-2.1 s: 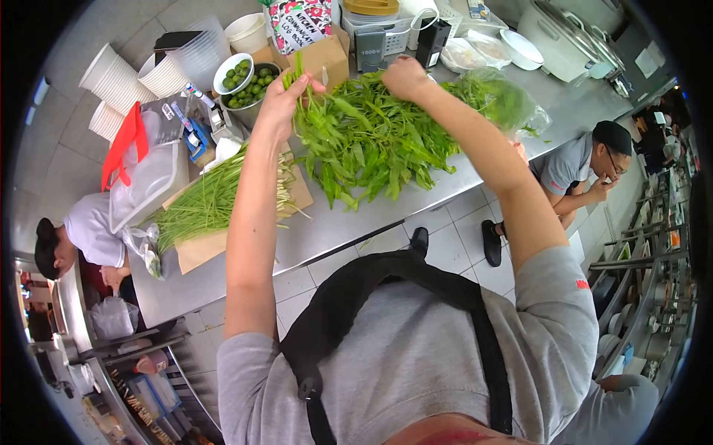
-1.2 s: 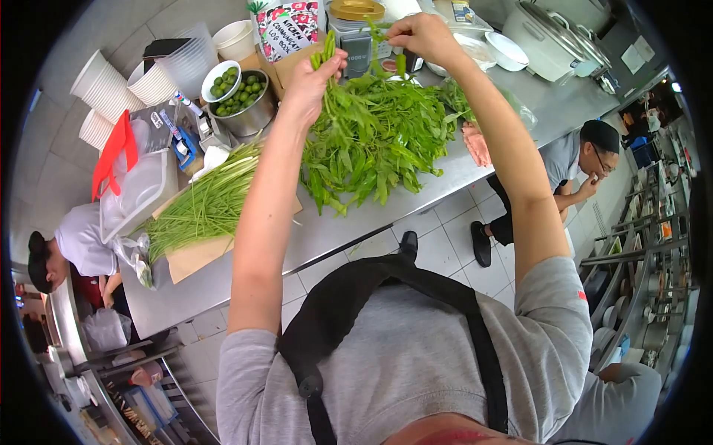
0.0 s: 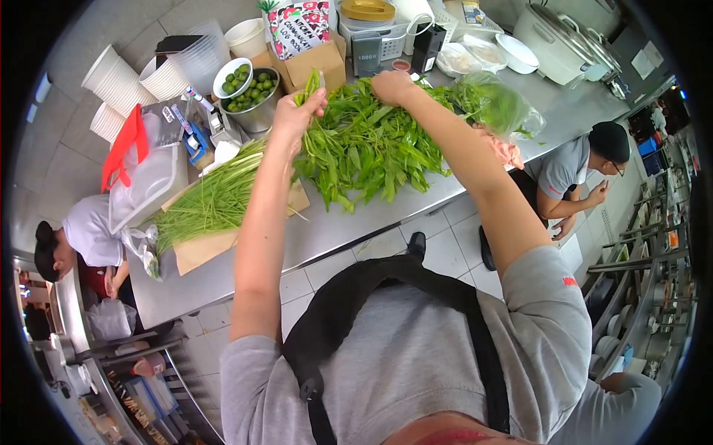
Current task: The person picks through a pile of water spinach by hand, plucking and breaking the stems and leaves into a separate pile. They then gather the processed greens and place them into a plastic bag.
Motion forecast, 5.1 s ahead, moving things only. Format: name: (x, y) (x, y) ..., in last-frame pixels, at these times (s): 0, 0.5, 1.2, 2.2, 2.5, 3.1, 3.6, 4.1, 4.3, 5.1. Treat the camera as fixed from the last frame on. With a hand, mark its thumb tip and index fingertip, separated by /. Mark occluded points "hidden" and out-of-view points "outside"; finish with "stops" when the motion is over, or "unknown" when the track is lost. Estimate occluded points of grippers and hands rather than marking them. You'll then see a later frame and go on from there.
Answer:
bunch of water spinach stems: (317, 125) (333, 117) (362, 90) (320, 108) (307, 94) (328, 82) (343, 86) (326, 95) (320, 95) (307, 99)
left hand: (327, 90)/(326, 95) (345, 86)/(345, 85) (377, 62)/(379, 62) (328, 79)/(331, 80) (290, 51)/(303, 54) (329, 51)/(336, 52) (353, 54)/(350, 44) (326, 63)/(331, 60) (320, 63)/(327, 59) (278, 63)/(291, 58)
right hand: (379, 91)/(377, 88) (409, 53)/(410, 48) (394, 19)/(387, 6) (398, 78)/(396, 75) (403, 88)/(395, 85) (397, 35)/(401, 32) (356, 55)/(358, 43) (355, 80)/(346, 75) (347, 76)/(346, 74) (373, 56)/(368, 47)

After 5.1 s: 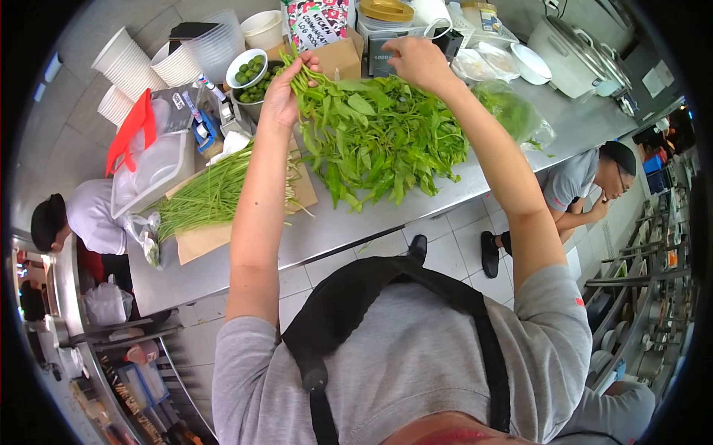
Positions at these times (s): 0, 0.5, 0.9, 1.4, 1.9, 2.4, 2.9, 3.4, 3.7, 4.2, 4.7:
bunch of water spinach stems: (323, 95) (327, 92) (323, 86) (331, 82) (324, 66) (292, 78) (304, 81) (314, 75) (284, 97) (296, 134) (314, 131)
left hand: (297, 56)/(310, 52) (311, 55)/(321, 53) (296, 55)/(302, 55) (298, 57)/(300, 57) (277, 61)/(283, 59) (248, 73)/(252, 70) (273, 54)/(282, 50) (292, 49)/(301, 48) (245, 73)/(257, 68) (287, 94)/(294, 95) (322, 98)/(322, 96)
right hand: (392, 57)/(388, 48) (337, 76)/(347, 76) (340, 85)/(343, 81) (355, 80)/(360, 79) (356, 105)/(352, 100) (386, 94)/(383, 85) (318, 72)/(312, 68) (324, 54)/(323, 52) (386, 66)/(384, 64) (366, 118)/(364, 117) (346, 104)/(353, 100)

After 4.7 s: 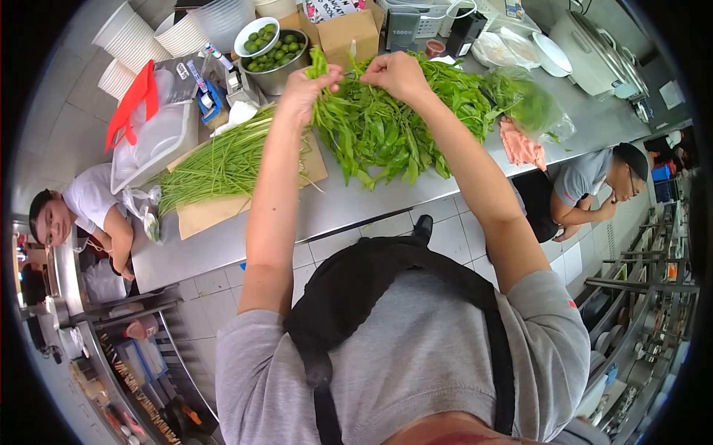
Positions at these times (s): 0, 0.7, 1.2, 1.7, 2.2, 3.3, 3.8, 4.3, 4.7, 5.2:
bunch of water spinach stems: (329, 102) (324, 78) (305, 75) (293, 67) (293, 74) (432, 75) (446, 84) (472, 80) (487, 85) (575, 167)
left hand: (339, 69)/(339, 67) (321, 47)/(322, 46) (279, 41)/(289, 38) (262, 48)/(265, 45) (270, 47)/(274, 42) (297, 36)/(294, 26) (388, 87)/(388, 82) (395, 74)/(394, 47) (410, 73)/(412, 70) (459, 74)/(457, 68)
right hand: (364, 77)/(371, 73) (412, 48)/(409, 40) (353, 85)/(358, 78) (403, 97)/(404, 90) (406, 82)/(403, 76) (451, 57)/(434, 51) (474, 67)/(460, 64) (499, 69)/(487, 61) (511, 81)/(498, 69) (603, 172)/(596, 159)

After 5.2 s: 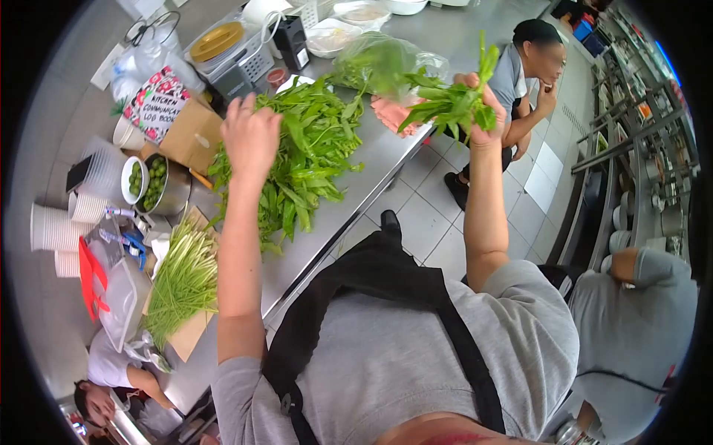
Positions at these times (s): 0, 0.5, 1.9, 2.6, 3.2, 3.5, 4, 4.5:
bunch of water spinach stems: (457, 105) (517, 123) (390, 62) (379, 73) stops
left hand: (270, 113)/(267, 107) (331, 99)/(338, 89) (356, 137)/(380, 108) (240, 239)/(232, 229) (214, 235)/(209, 228) (219, 217)/(217, 208) (225, 182)/(218, 184) (176, 127)/(178, 127)
right hand: (490, 89)/(473, 80) (538, 124)/(524, 117) (395, 65)/(392, 53) (262, 156)/(255, 152) (269, 171)/(263, 169) (284, 110)/(282, 100) (260, 204)/(249, 199) (235, 135)/(237, 127)

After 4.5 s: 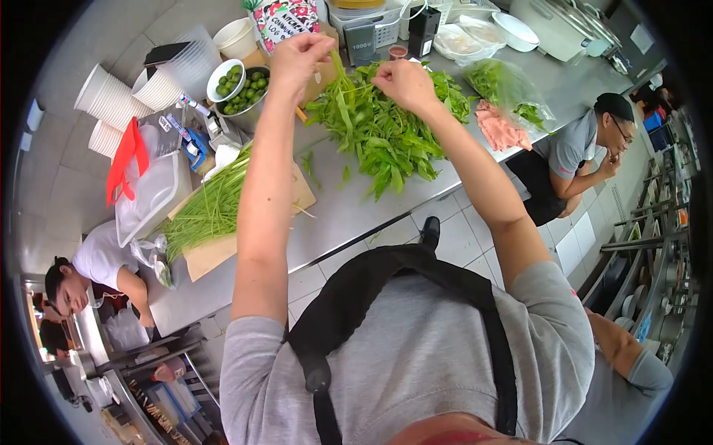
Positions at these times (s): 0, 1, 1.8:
left hand: (335, 40)/(334, 42) (339, 102)/(337, 110) (358, 104)/(369, 90)
right hand: (375, 78)/(378, 73) (406, 93)/(412, 80) (438, 105)/(442, 96)

